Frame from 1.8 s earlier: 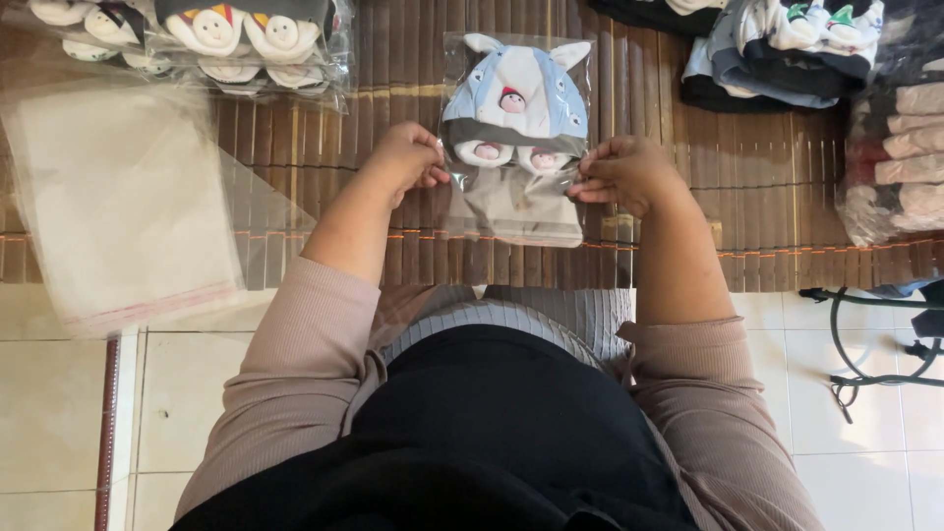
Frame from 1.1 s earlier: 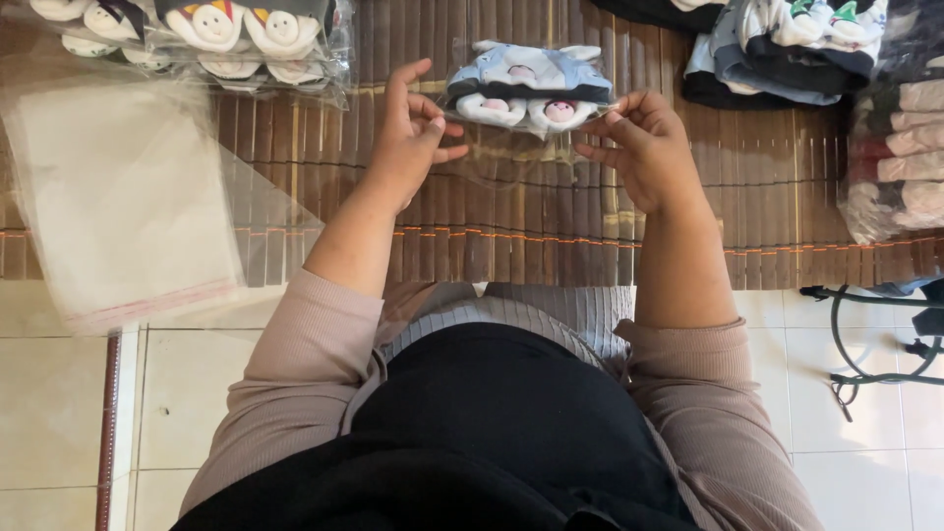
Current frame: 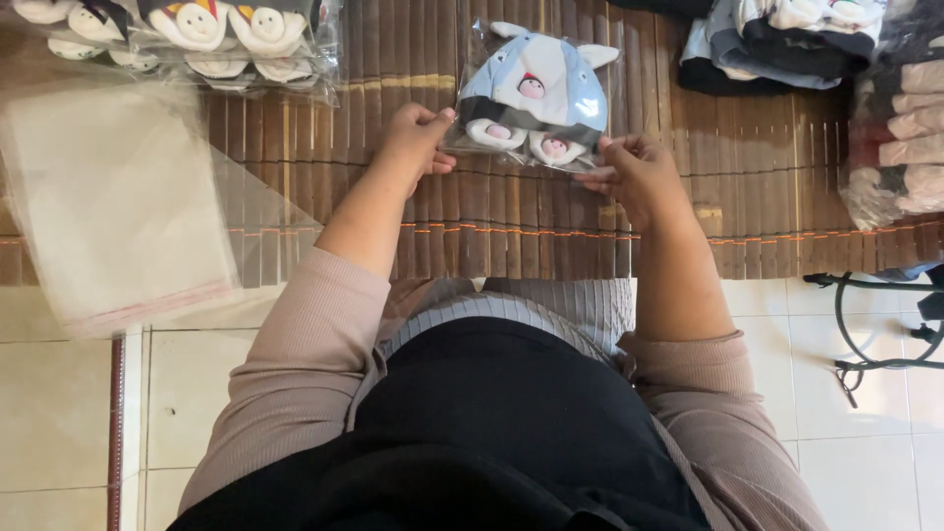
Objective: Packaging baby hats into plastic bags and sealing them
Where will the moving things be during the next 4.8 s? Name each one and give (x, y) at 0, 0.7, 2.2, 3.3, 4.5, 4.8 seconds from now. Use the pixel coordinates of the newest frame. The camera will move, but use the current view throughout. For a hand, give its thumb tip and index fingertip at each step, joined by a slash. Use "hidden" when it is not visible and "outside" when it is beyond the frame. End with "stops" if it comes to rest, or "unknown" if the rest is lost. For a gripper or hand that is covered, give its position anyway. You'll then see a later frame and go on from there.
bagged blue baby hat and booties set: (534, 96) (536, 89) (520, 126) stops
left hand: (447, 108)/(438, 118) (453, 118)/(435, 83) (458, 137)/(410, 87) (518, 155)/(492, 78) (518, 159)/(487, 88) (516, 160)/(490, 81)
right hand: (605, 137)/(611, 144) (592, 129)/(591, 126) (585, 144)/(584, 135) (527, 137)/(544, 81) (525, 145)/(537, 88) (523, 152)/(536, 93)

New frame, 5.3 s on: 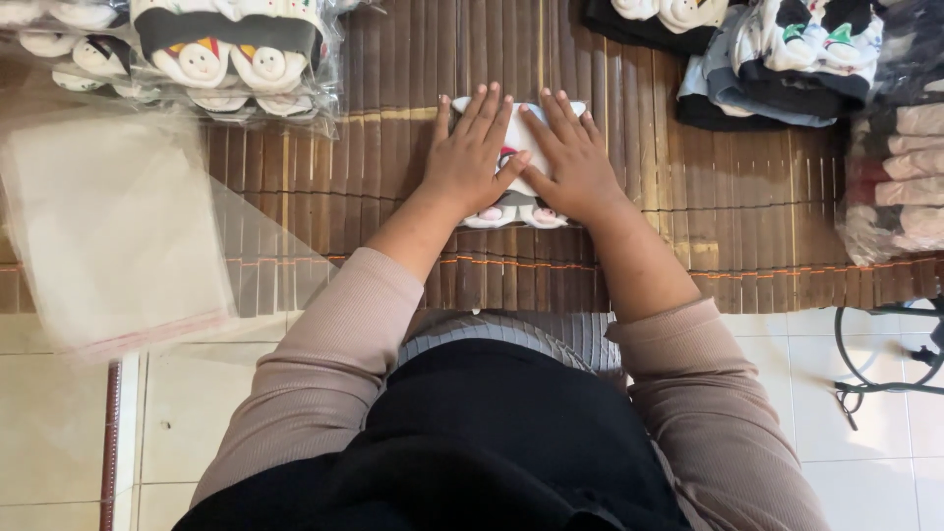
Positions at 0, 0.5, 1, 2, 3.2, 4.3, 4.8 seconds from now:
bagged blue baby hat and booties set: (515, 158) (516, 160) (517, 162) (510, 163) (500, 178) outside outside
left hand: (526, 154)/(504, 98) (526, 156)/(502, 102) (525, 156)/(501, 103) (511, 218)/(487, 116) (453, 177)/(421, 175) outside outside
right hand: (520, 166)/(529, 109) (520, 163)/(525, 111) (518, 166)/(525, 112) (510, 186)/(518, 118) (518, 260)/(525, 194) (523, 264)/(536, 197) (520, 264)/(532, 199)

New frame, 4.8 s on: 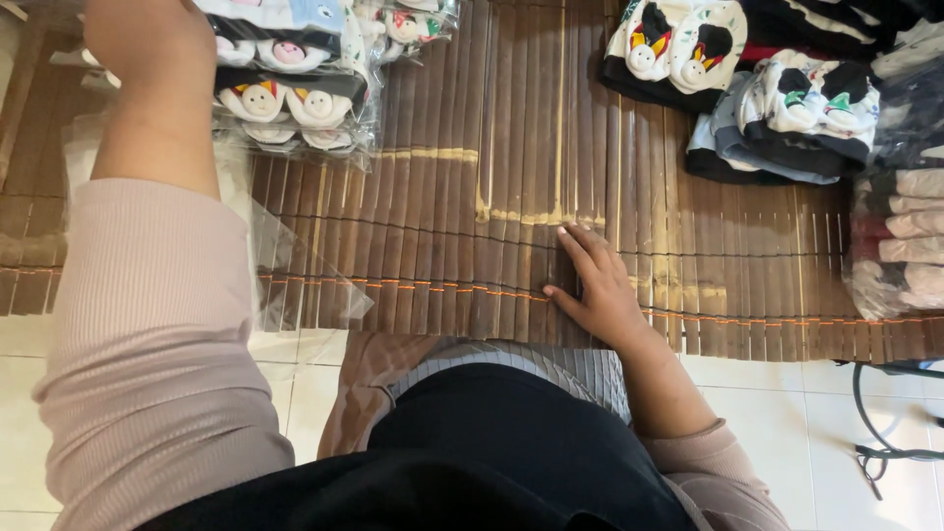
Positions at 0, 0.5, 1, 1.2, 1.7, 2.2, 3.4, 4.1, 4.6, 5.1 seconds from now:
bagged blue baby hat and booties set: (273, 27) (271, 19) (300, 43) stops
white baby hat with black brim: (811, 130) (811, 130) (811, 130) (811, 130) (811, 130) (825, 80) (518, 202) stops
white baby bootie with snowman: (794, 96) (794, 96) (794, 96) (794, 96) (794, 96) (808, 66) (487, 204) (495, 212) (442, 164) (451, 199)
white baby bootie with snowman: (848, 99) (848, 99) (848, 99) (848, 99) (848, 99) (838, 76) (544, 194) (551, 204) (550, 208) (646, 165)
left hand: outside/(152, 3) (280, 29)/(231, 9) (320, 37)/outside (440, 149)/(410, 84) (490, 260)/(480, 219) (488, 260)/(481, 220) (476, 256)/(480, 212) (492, 250)/(495, 213) (431, 196)/(430, 163) (436, 240)/(442, 200)
right hand: (547, 290)/(561, 230) (544, 289)/(556, 233) (545, 287)/(552, 238) (547, 287)/(553, 242) (732, 162)/(783, 91) (823, 100)/(843, 75) (490, 268)/(487, 214) (541, 250)/(533, 222) (543, 249)/(535, 222) (634, 189)/(642, 172)

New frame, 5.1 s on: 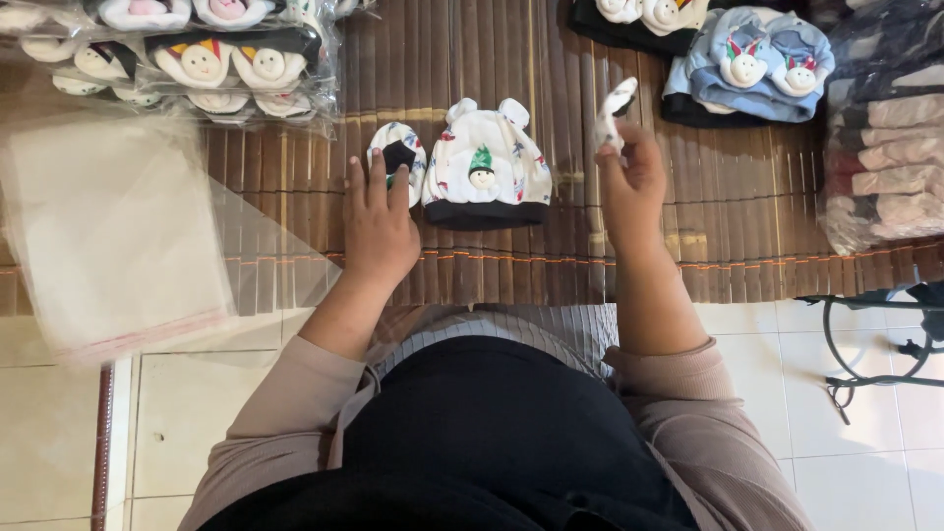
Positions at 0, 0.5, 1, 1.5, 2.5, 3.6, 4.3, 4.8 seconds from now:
white baby hat with black brim: (485, 168) (487, 167) (506, 149) (515, 108) (493, 132) (493, 159) (505, 145) (515, 136)
white baby bootie with snowman: (614, 118) (578, 145) (578, 145) (578, 145) (578, 145) (575, 142) (561, 152) (535, 183)
left hand: (401, 211)/(405, 168) (454, 226)/(460, 185) (450, 153)/(459, 138) (440, 93)/(455, 83) (455, 156)/(473, 145) (474, 194)/(477, 180) (507, 161)/(503, 148) (515, 166)/(515, 149)
right hand: (605, 147)/(612, 128) (517, 234)/(513, 185) (574, 168)/(548, 145) (597, 76)/(571, 68) (556, 180)/(526, 159) (577, 190)/(561, 153) (564, 187)/(563, 172) (536, 192)/(526, 180)

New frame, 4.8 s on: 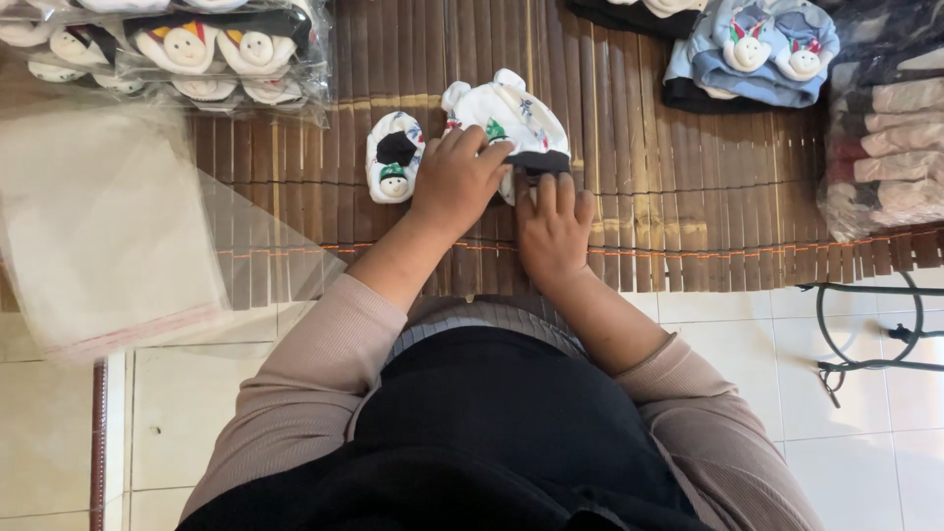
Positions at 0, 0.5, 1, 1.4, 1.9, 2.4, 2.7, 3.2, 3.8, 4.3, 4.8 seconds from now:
white baby hat with black brim: (507, 133) (497, 136) (497, 141) (502, 141) (493, 139) (498, 138) (494, 133) (489, 133) (482, 140) (482, 137) (484, 132)
white baby bootie with snowman: (394, 156) (394, 156) (394, 156) (386, 158) (560, 139) (474, 201) (468, 200) (461, 194) (455, 208) (463, 199) (460, 190)
white baby bootie with snowman: (528, 183) (527, 192) (532, 196) (532, 196) (532, 196) (532, 196) (532, 196) (532, 196) (518, 195) (508, 195) (508, 192)
left hand: (508, 163)/(508, 146) (486, 188)/(502, 167) (478, 197)/(484, 182) (472, 201)/(477, 189) (475, 185)/(470, 172) (467, 170)/(456, 161) (474, 169)/(464, 166) (461, 179)/(454, 177) (442, 188)/(447, 185) (466, 197)/(454, 198) (447, 182)/(447, 172)
right hand: (530, 191)/(519, 178) (541, 214)/(525, 186) (399, 223)/(373, 167) (391, 182)/(379, 168) (580, 151)/(586, 130) (482, 220)/(465, 192) (480, 212)/(466, 187) (468, 210)/(467, 194) (485, 225)/(464, 207) (522, 205)/(517, 186) (516, 202)/(520, 186)

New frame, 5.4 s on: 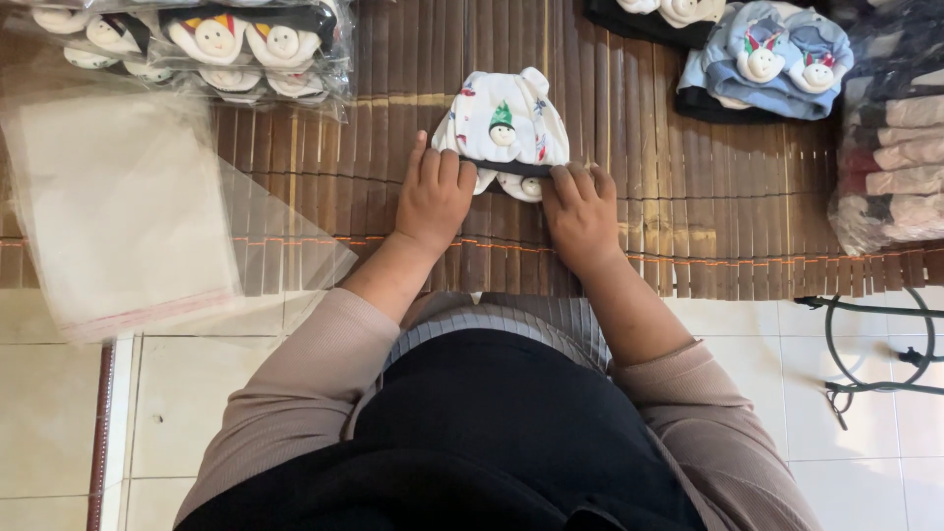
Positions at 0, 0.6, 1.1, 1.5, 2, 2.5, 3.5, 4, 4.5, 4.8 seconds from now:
left hand: (466, 156)/(458, 170) (475, 184)/(463, 164) (467, 183)/(461, 174) (478, 198)/(462, 188) (485, 194)/(482, 187) (489, 163)/(487, 119) (488, 186)/(514, 143) (487, 189)/(514, 142) (472, 161)/(478, 116) (490, 190)/(477, 125)
right hand: (550, 184)/(543, 180) (534, 194)/(540, 183) (536, 195)/(543, 182) (523, 211)/(542, 192) (525, 203)/(519, 185) (497, 183)/(502, 132) (542, 66)/(550, 60) (476, 91)/(482, 85) (491, 72)/(486, 66) (504, 193)/(505, 129)

